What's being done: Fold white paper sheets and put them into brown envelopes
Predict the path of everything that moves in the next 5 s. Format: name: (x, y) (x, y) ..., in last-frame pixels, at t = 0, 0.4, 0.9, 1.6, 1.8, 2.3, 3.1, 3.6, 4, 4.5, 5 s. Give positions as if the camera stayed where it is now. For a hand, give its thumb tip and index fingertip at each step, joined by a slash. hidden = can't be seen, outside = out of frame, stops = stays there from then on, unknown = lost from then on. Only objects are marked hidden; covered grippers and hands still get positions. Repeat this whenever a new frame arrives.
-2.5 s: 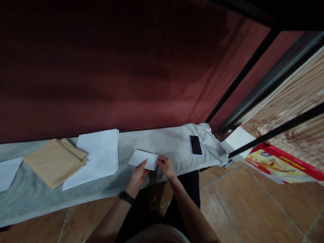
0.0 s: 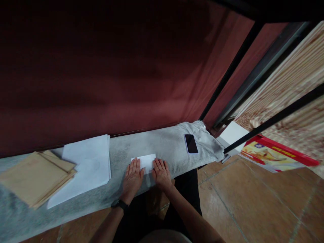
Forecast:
left hand: (142, 170)/(139, 160) (142, 170)/(138, 161) (147, 169)/(143, 160) (143, 172)/(138, 163) (142, 173)/(138, 163) (143, 180)/(139, 169) (146, 168)/(145, 159) (143, 173)/(139, 163) (143, 173)/(138, 163) (153, 172)/(152, 161) (150, 168)/(148, 158)
right hand: (152, 170)/(152, 162) (146, 167)/(148, 157) (153, 165)/(155, 156) (153, 165)/(154, 156) (147, 172)/(148, 163) (148, 174)/(149, 163) (148, 173)/(149, 163) (152, 163)/(152, 154) (149, 173)/(150, 163) (153, 175)/(153, 164) (152, 175)/(153, 165)

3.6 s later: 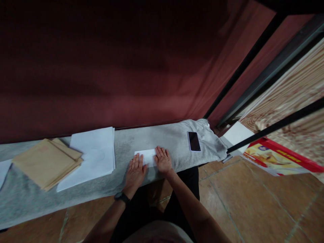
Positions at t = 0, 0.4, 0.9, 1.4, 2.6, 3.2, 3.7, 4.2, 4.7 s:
folded white paper: (146, 159) (147, 158) (146, 158) (147, 158) (147, 158) (147, 158) (150, 160) (153, 156) (147, 159)
left hand: (146, 166)/(142, 156) (146, 166)/(141, 156) (156, 166)/(155, 156) (152, 162)/(150, 152) (147, 162)/(143, 152) unknown
right hand: (154, 157)/(155, 149) (151, 166)/(152, 157) (155, 169)/(155, 159) (154, 169)/(156, 159) (154, 168)/(156, 158) (154, 170)/(155, 160) (150, 170)/(152, 158) (159, 156)/(157, 156) (156, 168)/(155, 159)

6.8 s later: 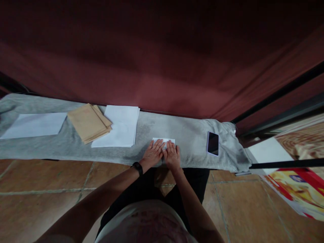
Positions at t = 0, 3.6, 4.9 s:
brown envelope: (87, 122) (141, 151) (153, 154)
left hand: (162, 153)/(165, 144) (152, 166)/(151, 166) (153, 162)/(165, 149)
right hand: (165, 151)/(166, 143) (157, 155)/(155, 155) (175, 158)/(174, 158)

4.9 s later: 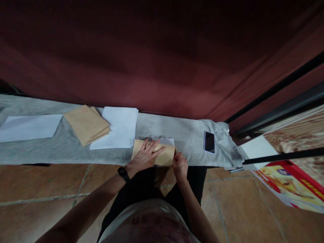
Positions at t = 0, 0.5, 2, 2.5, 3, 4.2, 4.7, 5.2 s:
folded white paper: (165, 142) (165, 142) (165, 142) (165, 142) (165, 142) (172, 141) (169, 148) (168, 145)
brown envelope: (154, 153) (154, 154) (161, 165) (166, 169) (154, 158) (136, 148) (137, 148) (146, 147)
left hand: (153, 162)/(165, 148) (154, 162)/(166, 149) (151, 172)/(164, 162) (159, 180)/(170, 164) (148, 165)/(157, 152) (135, 157)/(136, 139) (137, 157)/(137, 139) (145, 157)/(148, 138)

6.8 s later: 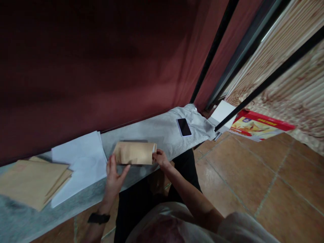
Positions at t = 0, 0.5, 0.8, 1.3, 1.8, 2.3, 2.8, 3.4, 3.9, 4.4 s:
brown envelope: (134, 153) (138, 147) (140, 144) (142, 146) stops
left hand: (129, 166)/(116, 156) (146, 160)/(144, 159) (143, 157)/(142, 155) (139, 158)/(138, 157) unknown
right hand: (149, 153)/(150, 154) (151, 154)/(152, 154) (154, 152)/(154, 154) (150, 156)/(146, 150) (150, 158)/(146, 151) (150, 158)/(147, 152) (150, 158)/(146, 152) (150, 158)/(146, 152) (150, 158)/(147, 152) (142, 155)/(139, 149)

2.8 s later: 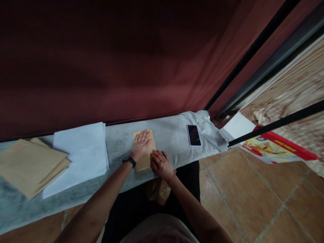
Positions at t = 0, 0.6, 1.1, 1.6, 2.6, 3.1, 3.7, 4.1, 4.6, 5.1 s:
left hand: (150, 142)/(150, 133) (149, 159)/(153, 149) (147, 173)/(152, 163) (146, 173)/(150, 168) (147, 172)/(151, 163) (144, 171)/(147, 162) (143, 168)/(147, 161) (149, 179)/(150, 166) (152, 178)/(151, 164) (155, 155)/(155, 145)
right hand: (152, 163)/(150, 155) (152, 163)/(150, 155) (153, 163)/(150, 155) (145, 157)/(142, 150) (151, 164)/(149, 156) (156, 166)/(152, 160) (149, 175)/(146, 165) (151, 175)/(149, 165) (157, 175)/(154, 165) (156, 175)/(153, 164)

